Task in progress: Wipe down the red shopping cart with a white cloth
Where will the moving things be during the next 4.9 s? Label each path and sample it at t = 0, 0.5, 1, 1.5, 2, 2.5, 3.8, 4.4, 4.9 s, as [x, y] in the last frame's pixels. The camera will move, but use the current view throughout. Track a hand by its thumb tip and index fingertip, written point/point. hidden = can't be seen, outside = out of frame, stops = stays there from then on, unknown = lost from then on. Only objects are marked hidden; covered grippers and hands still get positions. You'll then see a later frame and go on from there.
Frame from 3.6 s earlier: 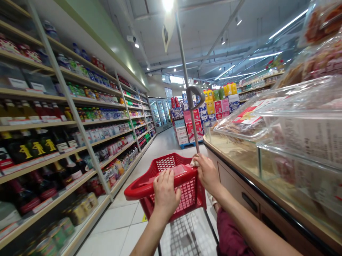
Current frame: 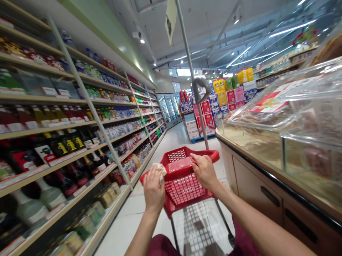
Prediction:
white cloth: [160, 171] [168, 169] [178, 167] [181, 166] [185, 163] [176, 165] [181, 163] [156, 168] [173, 170]
left hand: [165, 177]/[166, 169] [169, 178]/[170, 169] [175, 175]/[177, 167] [175, 176]/[178, 167] [180, 173]/[184, 165] [173, 174]/[176, 166] [179, 173]/[182, 166] [161, 171]/[164, 167] [173, 173]/[175, 171]
right hand: [194, 164]/[191, 155] [195, 164]/[192, 156] [195, 164]/[191, 157] [194, 166]/[190, 159] [197, 165]/[192, 158] [196, 167]/[191, 159] [197, 168]/[193, 159] [197, 168]/[193, 159] [203, 155]/[199, 151]

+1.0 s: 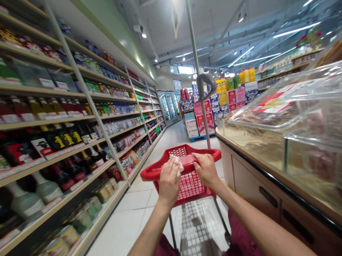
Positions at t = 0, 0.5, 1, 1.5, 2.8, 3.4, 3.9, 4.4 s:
red shopping cart: [184, 179] [184, 179] [186, 179] [186, 178] [187, 178] [184, 178] [182, 178] [173, 181]
white cloth: [177, 164] [181, 164] [184, 161] [175, 162] [181, 161] [155, 165] [172, 167] [169, 171]
left hand: [174, 173]/[177, 165] [174, 173]/[178, 165] [179, 171]/[183, 162] [173, 171]/[176, 164] [179, 170]/[182, 163] [160, 168]/[163, 164] [172, 170]/[175, 168] [176, 174]/[179, 168]
right hand: [195, 162]/[191, 154] [194, 164]/[190, 156] [197, 163]/[192, 156] [196, 165]/[191, 156] [197, 166]/[194, 157] [196, 166]/[193, 157] [203, 153]/[199, 149] [198, 164]/[192, 162]

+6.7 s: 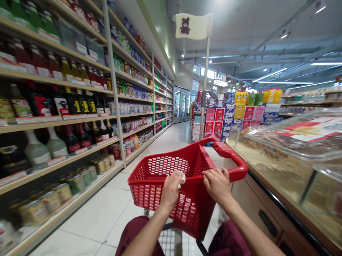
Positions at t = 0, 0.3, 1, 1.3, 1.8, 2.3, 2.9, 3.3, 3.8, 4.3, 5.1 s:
red shopping cart: [176, 185] [177, 184] [177, 185] [178, 184] [179, 182] [179, 183] [180, 182] [180, 181] stops
white cloth: [181, 178] [150, 178] [156, 179] [152, 178] [167, 178] [170, 179] [163, 178] [163, 178] [171, 177] [185, 177] [174, 176]
left hand: [172, 185]/[179, 175] [148, 188]/[156, 176] [146, 188]/[154, 177] [144, 188]/[153, 177] [154, 188]/[164, 177] [158, 188]/[168, 177] [160, 188]/[169, 176] [161, 187]/[170, 176] [168, 185]/[176, 175] [177, 184]/[186, 174] [174, 182]/[183, 173]
right hand: [206, 175]/[202, 174] [205, 176]/[202, 174] [206, 177]/[203, 175] [207, 177]/[204, 175] [208, 177]/[204, 175] [208, 177]/[204, 175] [210, 177]/[205, 175] [211, 176]/[205, 172] [211, 175]/[206, 168] [209, 174]/[205, 168] [210, 174]/[206, 166]

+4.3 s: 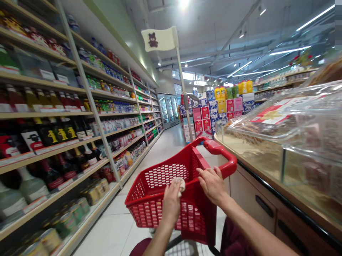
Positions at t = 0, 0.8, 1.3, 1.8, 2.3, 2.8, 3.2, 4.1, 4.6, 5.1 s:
white cloth: [180, 185] [169, 186] [179, 183] [189, 179] [164, 188] [147, 193] [181, 180] hidden hidden [205, 181]
left hand: [174, 194]/[181, 181] [170, 193]/[177, 181] [178, 189]/[183, 178] [181, 189]/[187, 177] [152, 203]/[161, 188] [140, 206]/[148, 192] [178, 187]/[175, 173] [170, 203]/[170, 185] stops
right hand: [201, 176]/[196, 170] [201, 176]/[196, 168] [201, 174]/[197, 164] [202, 172]/[198, 163] [200, 175]/[196, 168] [200, 176]/[196, 170] [191, 181]/[191, 167] [216, 165]/[209, 158] [221, 178]/[215, 168] [213, 194]/[205, 189]

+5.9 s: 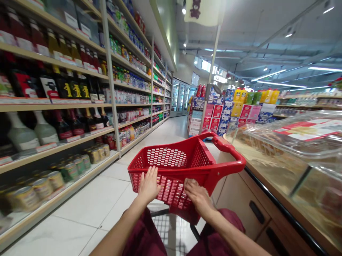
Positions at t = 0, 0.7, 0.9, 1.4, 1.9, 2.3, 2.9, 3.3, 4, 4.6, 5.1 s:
white cloth: [188, 183] [142, 169] [140, 189] [150, 176] [163, 174] [177, 181] [200, 170] [217, 168] [219, 163] [229, 155] hidden
left hand: [157, 185]/[156, 169] [125, 181]/[134, 167] [121, 184]/[132, 169] [122, 184]/[132, 169] [138, 182]/[148, 170] [148, 185]/[158, 171] [158, 187]/[166, 171] stops
right hand: [189, 192]/[183, 186] [140, 188]/[135, 185] [134, 195]/[132, 194] [145, 192]/[140, 188] [161, 191]/[156, 187] [177, 192]/[171, 187] [203, 188]/[196, 180] [220, 183]/[213, 174] [224, 173]/[216, 166] [229, 164]/[221, 158] [235, 162]/[227, 155]

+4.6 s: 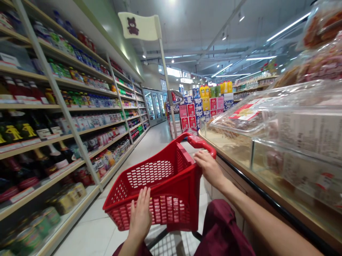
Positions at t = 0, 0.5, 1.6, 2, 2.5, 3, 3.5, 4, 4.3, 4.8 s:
red shopping cart: [157, 184] [157, 185] [161, 185] [163, 183] [164, 183] [166, 180] [167, 178] stops
white cloth: [198, 153] hidden [187, 167] [182, 171] [188, 161] [184, 161] [181, 196] [146, 208] [161, 210] [176, 183]
left hand: [141, 212]/[149, 189] [143, 211]/[149, 190] [152, 213]/[155, 189] [155, 211]/[158, 187] [159, 208]/[160, 186] [154, 210]/[154, 188] [146, 213]/[147, 191] [133, 221]/[140, 198] [136, 219]/[142, 196] [144, 217]/[151, 197]
right hand: [201, 161]/[193, 158] [205, 158]/[198, 153] [193, 165]/[186, 162] [190, 170]/[181, 166] [191, 167]/[185, 162] [184, 171]/[178, 167] [179, 199]/[173, 195] [148, 212]/[143, 207] [158, 211]/[152, 206] [178, 185]/[173, 181]

